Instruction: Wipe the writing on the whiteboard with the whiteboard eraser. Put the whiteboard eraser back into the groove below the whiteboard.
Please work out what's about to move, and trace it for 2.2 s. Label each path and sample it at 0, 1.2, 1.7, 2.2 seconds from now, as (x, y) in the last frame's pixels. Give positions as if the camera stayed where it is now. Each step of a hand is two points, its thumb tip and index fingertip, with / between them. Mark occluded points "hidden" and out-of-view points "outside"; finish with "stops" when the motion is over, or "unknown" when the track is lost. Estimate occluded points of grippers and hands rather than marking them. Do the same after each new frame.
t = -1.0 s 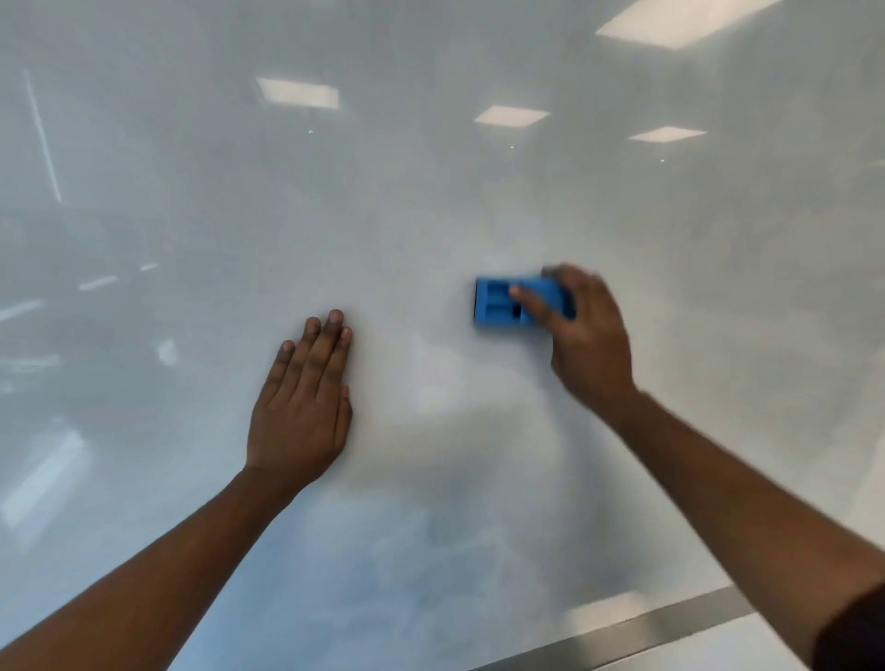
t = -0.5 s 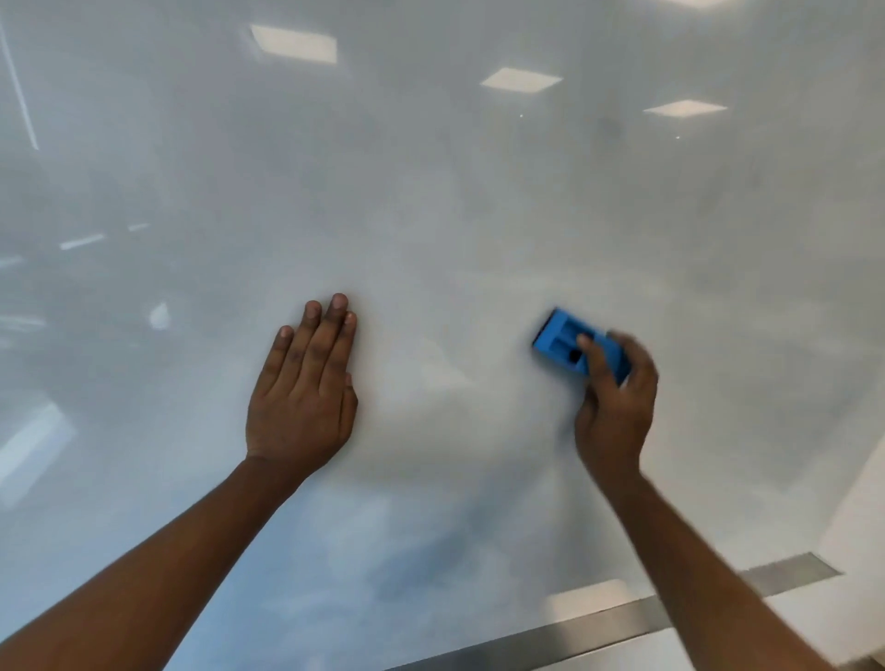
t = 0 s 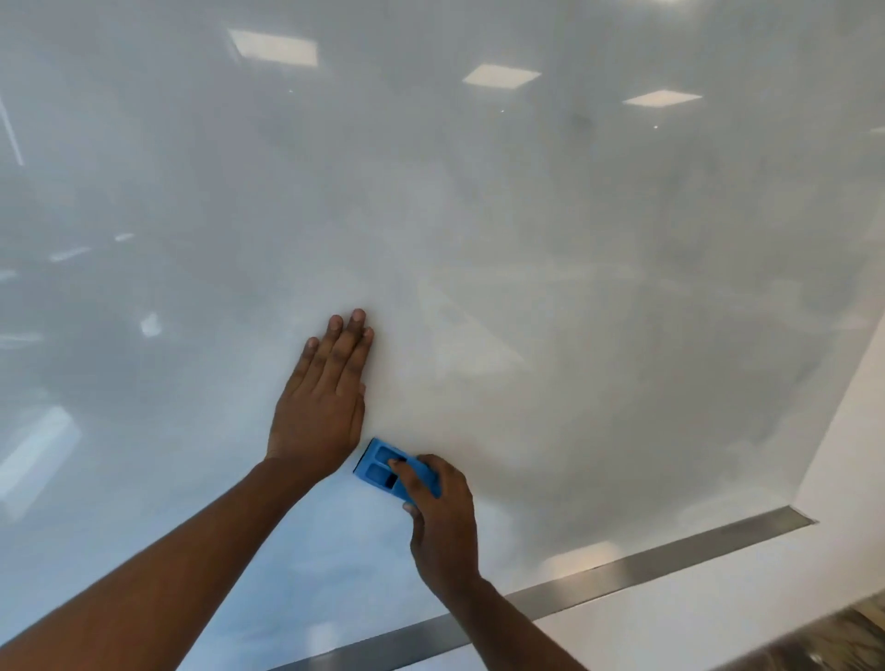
blue whiteboard eraser: (398, 473) (407, 617) (419, 631) (423, 631)
left hand: (349, 378)/(354, 326) (357, 638)/(359, 618) (396, 652)/(401, 637) outside/(390, 637)
right hand: (404, 513)/(398, 459) (446, 639)/(434, 622) (450, 648)/(437, 633) (454, 658)/(445, 619)

